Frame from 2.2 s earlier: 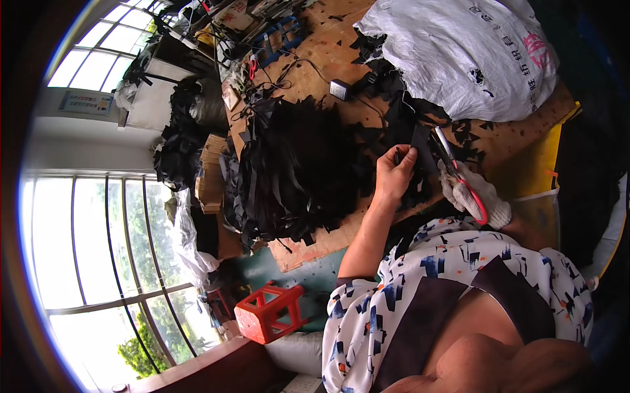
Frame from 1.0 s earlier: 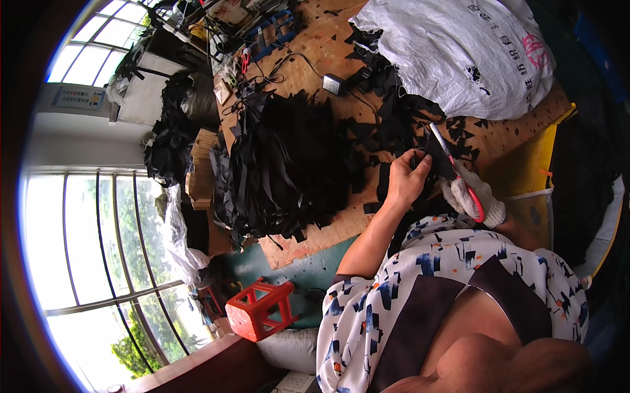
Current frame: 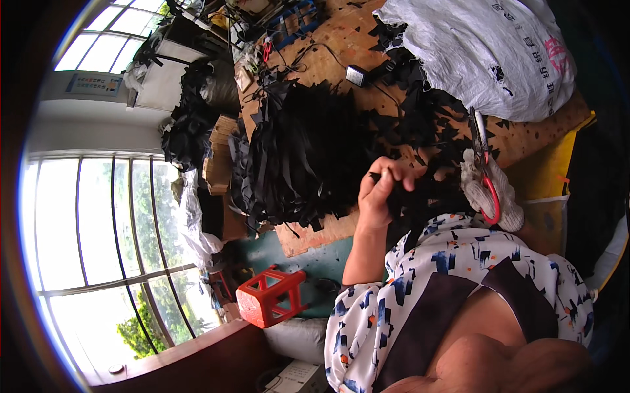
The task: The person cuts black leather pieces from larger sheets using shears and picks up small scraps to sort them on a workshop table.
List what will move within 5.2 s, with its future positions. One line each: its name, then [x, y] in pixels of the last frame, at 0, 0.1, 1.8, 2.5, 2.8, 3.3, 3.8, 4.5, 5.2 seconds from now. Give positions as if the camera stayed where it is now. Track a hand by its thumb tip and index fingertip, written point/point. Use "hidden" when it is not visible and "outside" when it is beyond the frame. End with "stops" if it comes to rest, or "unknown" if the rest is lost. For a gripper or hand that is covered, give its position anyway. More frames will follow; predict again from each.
red-handled shears: [485, 164] [484, 161] [471, 169] [472, 168] [472, 167] [479, 158] [481, 161] [476, 164] [493, 156]
black leather strip: [398, 196] [381, 209] hidden hidden hidden hidden hidden hidden hidden
black leather strip: hidden hidden [442, 141] [448, 147] [451, 150] [415, 163] [351, 176] hidden hidden
black leather strip: hidden hidden hidden hidden hidden hidden hidden [420, 133] [442, 150]
left hand: [388, 170]/[399, 177] [356, 182]/[372, 188] [435, 137]/[429, 136] [442, 140]/[436, 141] [445, 146]/[440, 147] [416, 152]/[413, 137] [351, 160]/[348, 158] [409, 165]/[415, 155] [448, 165]/[443, 150]
right hand: [484, 160]/[464, 154] [475, 169]/[465, 156] [460, 178]/[456, 164] [469, 183]/[469, 156] [469, 181]/[469, 159] [485, 155]/[464, 159] [486, 156]/[471, 161] [479, 154]/[469, 164] [470, 173]/[478, 137]

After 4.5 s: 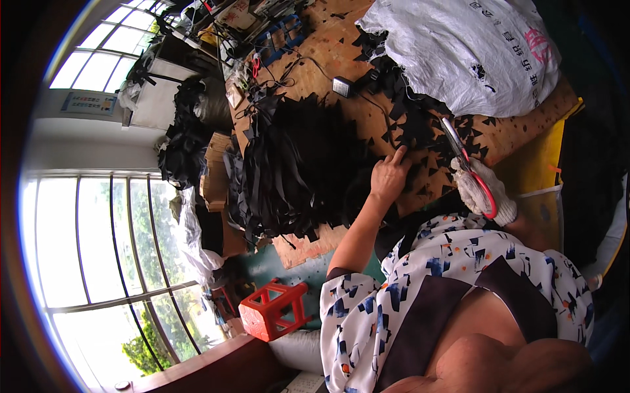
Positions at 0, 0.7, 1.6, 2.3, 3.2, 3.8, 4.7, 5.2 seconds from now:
red-handled shears: [467, 163] [482, 153] [465, 165] [460, 172] [460, 169] [457, 172] [472, 157] [488, 150]
black leather strip: [411, 138] [431, 151] [425, 154] [438, 158] [442, 160] [437, 174] hidden hidden
black leather strip: hidden hidden hidden hidden hidden hidden [395, 114] [411, 100]
left hand: [402, 169]/[408, 159] [438, 165]/[432, 151] [420, 150]/[420, 155] [430, 153]/[424, 154] [433, 157]/[432, 159] [429, 158]/[430, 158] [397, 128]/[398, 124] [414, 122]/[414, 115]
right hand: [470, 154]/[460, 164] [460, 171]/[466, 136] [465, 152]/[448, 150] [454, 184]/[452, 160] [462, 186]/[458, 162] [450, 189]/[448, 161] [467, 156]/[459, 159] [484, 145]/[473, 157]

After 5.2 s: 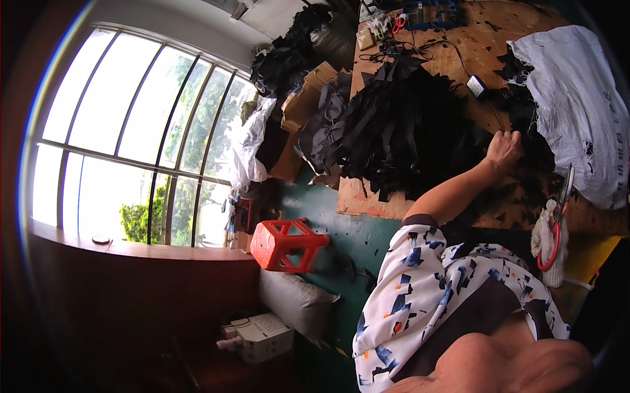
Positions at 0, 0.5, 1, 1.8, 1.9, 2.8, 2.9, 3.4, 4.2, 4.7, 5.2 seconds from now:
red-handled shears: [560, 214] [562, 205] [571, 193] [573, 203] [571, 201] [542, 218] [541, 216] [542, 216] [550, 210] [531, 220] [552, 216]
black leather strip: [524, 133] [499, 128] [537, 155] [542, 155] [536, 154] [536, 179] [535, 180] [535, 187] [531, 192] [518, 208] [493, 153]
left hand: [517, 152]/[520, 147] [499, 130]/[494, 127] [531, 166]/[528, 158] [536, 162]/[532, 156] [532, 161]/[530, 157] [531, 181]/[527, 184] [530, 181]/[526, 184] [530, 184]/[527, 186] [525, 192]/[523, 193] [526, 193]/[521, 196] [513, 133]/[505, 130]
right hand: [559, 208]/[546, 212] [555, 204]/[549, 194] [547, 202]/[548, 181] [549, 207]/[551, 184] [549, 209]/[551, 186] [531, 221]/[531, 210] [530, 222]/[534, 208] [542, 222]/[536, 206] [556, 209]/[539, 202] [522, 226]/[534, 208] [544, 219]/[542, 205]

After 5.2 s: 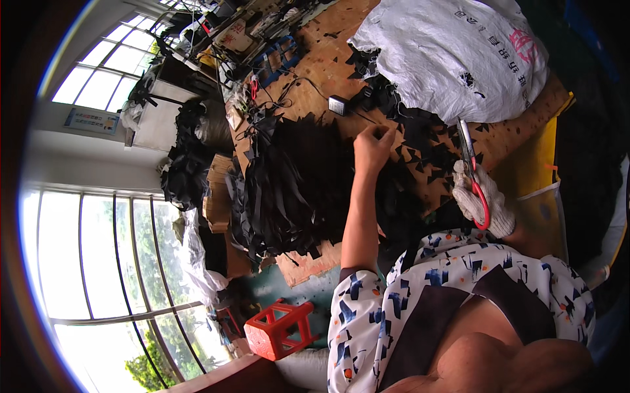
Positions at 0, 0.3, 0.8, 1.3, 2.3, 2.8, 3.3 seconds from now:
black leather strip: hidden [415, 117] [389, 138] [395, 142] [441, 154] [446, 156] [448, 165]
left hand: [393, 127]/[385, 129] [423, 122]/[413, 120] [379, 135]/[379, 129] [389, 140]/[387, 137] [435, 149]/[432, 151] [437, 151]/[435, 152] [440, 159]/[437, 161]
right hand: [466, 181]/[458, 170] [467, 189]/[467, 172] [472, 171]/[469, 168] [476, 155]/[465, 169] [453, 184]/[455, 177] [459, 181]/[458, 167] [465, 164]/[461, 178]

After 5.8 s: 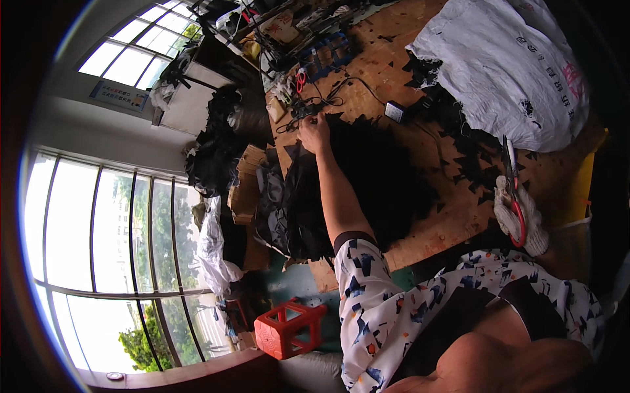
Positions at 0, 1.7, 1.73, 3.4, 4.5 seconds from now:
red-handled shears: [515, 189] [514, 185] [509, 186] [511, 197] [526, 195]
black leather strip: hidden [447, 160] [449, 162] [496, 196] hidden
left hand: [323, 109]/[314, 114] [452, 159]/[452, 151] [451, 162]/[453, 156] [489, 188]/[488, 190] [460, 160]/[464, 157]
right hand: [506, 204]/[502, 185] [517, 184]/[506, 187] [511, 183]/[498, 185] [516, 196]/[503, 197] [528, 187]/[519, 198]

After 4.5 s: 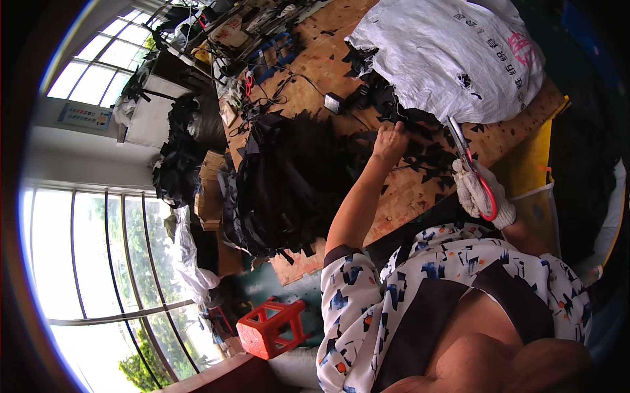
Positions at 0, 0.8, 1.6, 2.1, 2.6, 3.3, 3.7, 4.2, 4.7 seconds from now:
red-handled shears: [471, 165] [464, 161] [457, 166] [455, 168] [457, 168] [469, 164] [471, 166] [475, 164] [453, 172]
black leather strip: [402, 120] [409, 145] [435, 151] [434, 153] [437, 159] [291, 166] hidden hidden hidden
black leather strip: hidden hidden hidden hidden hidden hidden [389, 106] [387, 129] [421, 152]
left hand: [403, 140]/[408, 137] [408, 141]/[400, 138] [424, 145]/[422, 141] [425, 147]/[422, 143] [426, 153]/[423, 148] [288, 148]/[309, 152] [395, 111]/[385, 104] [388, 128]/[383, 124] [413, 149]/[412, 157]
right hand: [471, 156]/[464, 169] [462, 148]/[452, 154] [450, 181]/[446, 166] [453, 185]/[453, 162] [459, 182]/[448, 175] [474, 158]/[462, 168] [475, 157]/[464, 169] [474, 155]/[467, 167] [444, 182]/[441, 173]

